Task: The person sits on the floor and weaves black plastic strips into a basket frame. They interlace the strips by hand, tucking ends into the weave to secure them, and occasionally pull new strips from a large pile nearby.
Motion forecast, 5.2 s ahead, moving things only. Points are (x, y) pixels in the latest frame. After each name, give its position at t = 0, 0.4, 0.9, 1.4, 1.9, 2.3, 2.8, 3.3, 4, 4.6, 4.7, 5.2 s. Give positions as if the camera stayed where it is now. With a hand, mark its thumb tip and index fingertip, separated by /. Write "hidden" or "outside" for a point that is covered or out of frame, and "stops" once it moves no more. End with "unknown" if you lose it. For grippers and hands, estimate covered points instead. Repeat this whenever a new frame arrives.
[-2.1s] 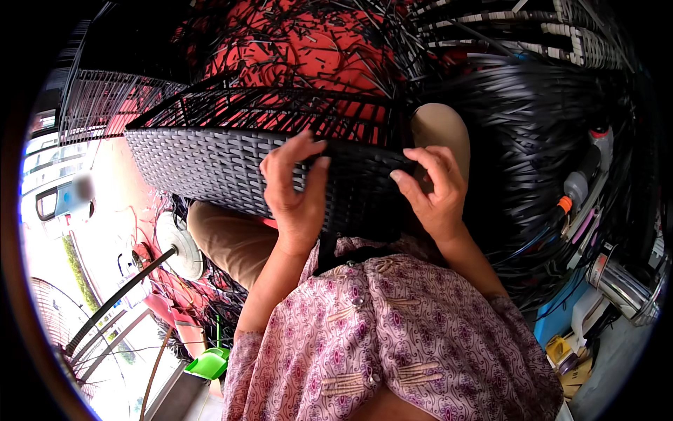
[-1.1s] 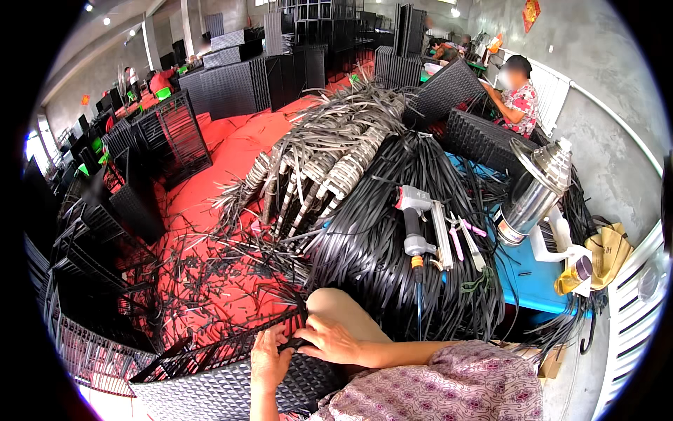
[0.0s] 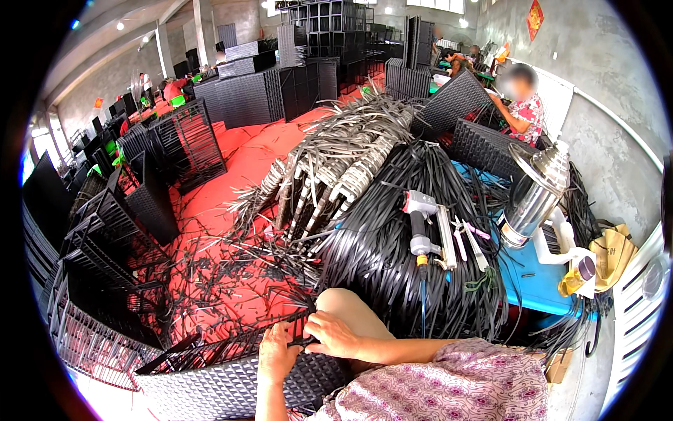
black woven basket frame: (237, 377) (237, 376) (240, 375) (231, 367) (242, 364) (235, 368) (227, 378) (240, 373) (245, 367) (243, 366) (243, 364) (248, 358)
left hand: (300, 349)/(288, 328) (301, 351)/(291, 332) (300, 354)/(293, 337) (301, 343)/(288, 325) (300, 347)/(282, 328) (319, 337)/(308, 319) (329, 339)/(323, 322) (324, 338)/(309, 320) (325, 340)/(308, 321) (322, 342)/(308, 322) (319, 343)/(301, 321) (316, 341)/(299, 316)
right hand: (311, 348)/(311, 335) (311, 349)/(313, 338) (311, 350)/(312, 340) (312, 347)/(313, 335) (322, 345)/(325, 318) (328, 343)/(324, 319) (339, 338)/(339, 322) (338, 320)/(329, 311) (331, 325)/(323, 316) (327, 335)/(329, 326) stops

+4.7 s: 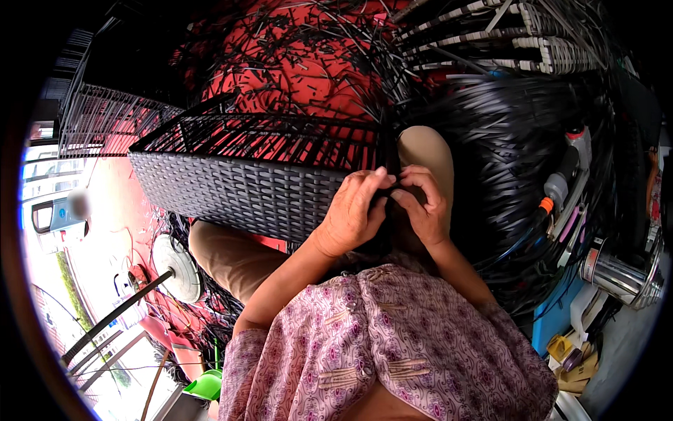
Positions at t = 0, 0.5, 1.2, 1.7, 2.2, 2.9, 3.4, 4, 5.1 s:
black woven basket frame: (259, 179) (270, 175) (275, 175) (276, 178) (268, 183) (266, 180) (263, 178) (253, 168) (260, 169)
left hand: (379, 198)/(383, 166) (376, 194)/(384, 155) (380, 184)/(392, 138) (383, 182)/(400, 139) (383, 182)/(399, 142) (385, 153)/(388, 122) (253, 234)/(251, 227) (261, 223)/(273, 213) (141, 150)/(148, 160)
right hand: (392, 194)/(405, 184) (389, 198)/(405, 184) (384, 197)/(404, 185) (385, 198)/(395, 178) (383, 197)/(399, 164) (415, 168)/(412, 147) (417, 139)/(420, 128) (424, 110)/(426, 110) (398, 126)/(404, 110)

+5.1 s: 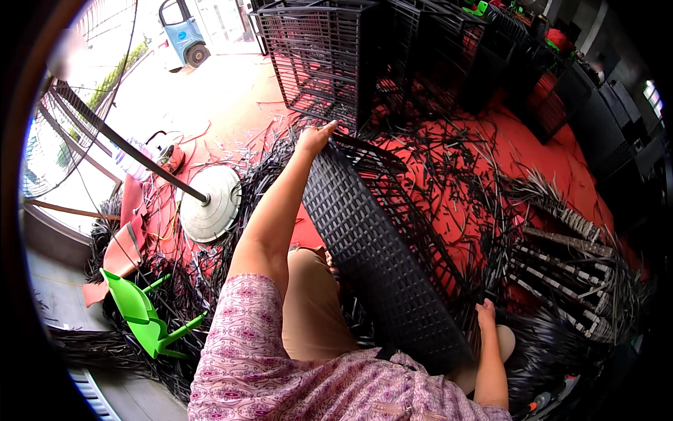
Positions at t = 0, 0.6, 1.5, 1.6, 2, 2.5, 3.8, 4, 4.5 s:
black woven basket frame: (387, 250) (382, 251) (461, 291) (459, 297) (430, 299) (422, 297) (430, 303) stops
left hand: (336, 127)/(322, 136) (315, 141)/(318, 143) (361, 270)/(374, 279) (352, 290)/(371, 298) (348, 296)/(366, 296) (367, 287)/(371, 275) (371, 317)/(365, 309) (367, 312)/(361, 302) (367, 310)/(368, 297)
right hand: (476, 306)/(486, 298) (421, 315)/(435, 293) (547, 246)/(544, 228) (548, 244)/(543, 225) (396, 294)/(401, 270) (376, 313)/(383, 284) (377, 328)/(386, 305) stops

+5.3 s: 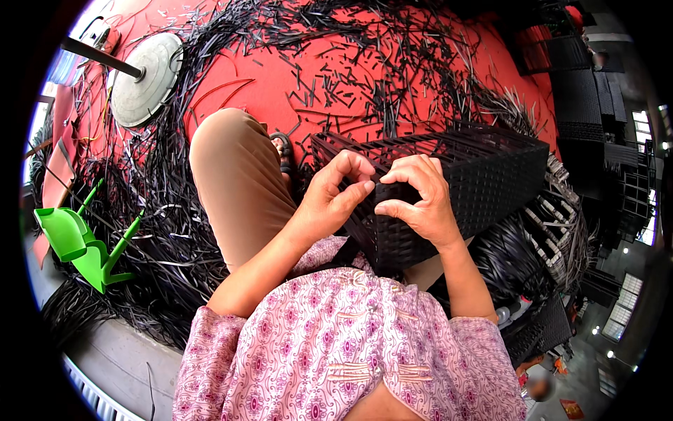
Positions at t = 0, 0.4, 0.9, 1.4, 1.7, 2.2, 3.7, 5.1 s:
black woven basket frame: (447, 184) (445, 186) (441, 183) (435, 180) (431, 179) (436, 178) (458, 181) (484, 193)
left hand: (370, 186)/(366, 175) (366, 200)/(358, 194) (367, 192)/(359, 183) (360, 182)/(356, 170) (356, 177)/(353, 163) (356, 177)/(355, 164) (395, 199)/(391, 180) (414, 193)/(421, 177)
right hand: (379, 210)/(391, 183) (379, 216)/(391, 186) (382, 211)/(396, 179) (382, 207)/(396, 172) (381, 206)/(395, 172) (380, 210)/(397, 178) (411, 197)/(420, 174) (429, 193)/(443, 176)

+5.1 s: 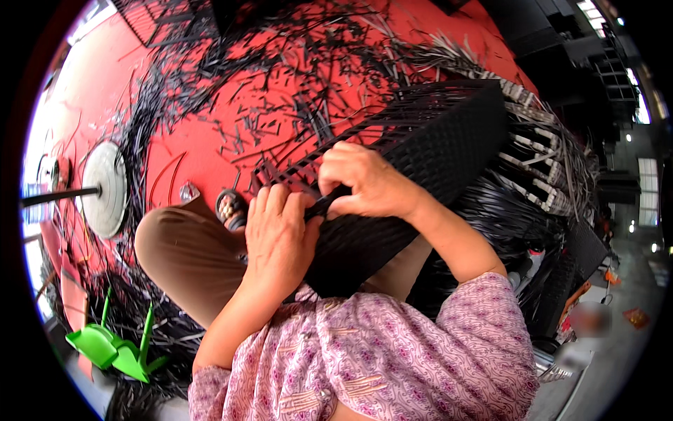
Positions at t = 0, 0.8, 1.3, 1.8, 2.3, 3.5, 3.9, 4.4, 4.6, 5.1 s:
black woven basket frame: (400, 184) (391, 193) (408, 183) (407, 183) (412, 185) (428, 177) (431, 170) (431, 168) (429, 166) (425, 164)
left hand: (313, 223)/(307, 206) (321, 222)/(314, 204) (342, 203)/(332, 184) (352, 202)/(342, 183) (379, 176)/(369, 155) (393, 177)/(384, 154) (410, 155)/(397, 135) (402, 153)/(390, 138) (400, 149)/(386, 132) (401, 151)/(394, 131)
right hand: (333, 213)/(337, 191) (371, 195)/(371, 169) (366, 192)/(374, 172) (401, 171)/(398, 148) (399, 170)/(395, 149) (423, 156)/(421, 137) (420, 156)/(418, 133) (411, 151)/(412, 130) (410, 148)/(402, 128) (404, 145)/(396, 126)

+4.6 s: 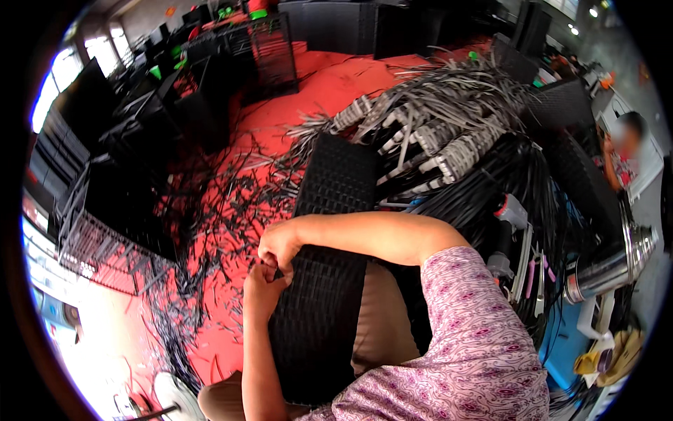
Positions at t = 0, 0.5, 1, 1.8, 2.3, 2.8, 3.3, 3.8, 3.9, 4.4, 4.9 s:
black woven basket frame: (324, 265) (322, 265) (319, 266) (312, 280) (259, 319) (253, 326) (250, 329) (246, 329) (258, 324) (227, 336) (245, 315)
left hand: (289, 278)/(271, 277) (292, 278)/(277, 270) (298, 275)/(278, 269) (288, 309)/(271, 302) (213, 329)/(206, 315) (216, 324)/(203, 308) (251, 294)/(249, 287) (246, 320)/(231, 305) (220, 336)/(204, 324) (159, 352)/(171, 351) (175, 351)/(185, 351)
right hand: (293, 271)/(279, 263) (293, 270)/(278, 263) (301, 267)/(289, 248) (302, 248)/(304, 226) (247, 297)/(261, 276) (258, 295)/(255, 279) (263, 293)/(258, 280) (290, 270)/(283, 251) (298, 267)/(295, 247) (291, 261)/(298, 238) (295, 196)/(293, 177)

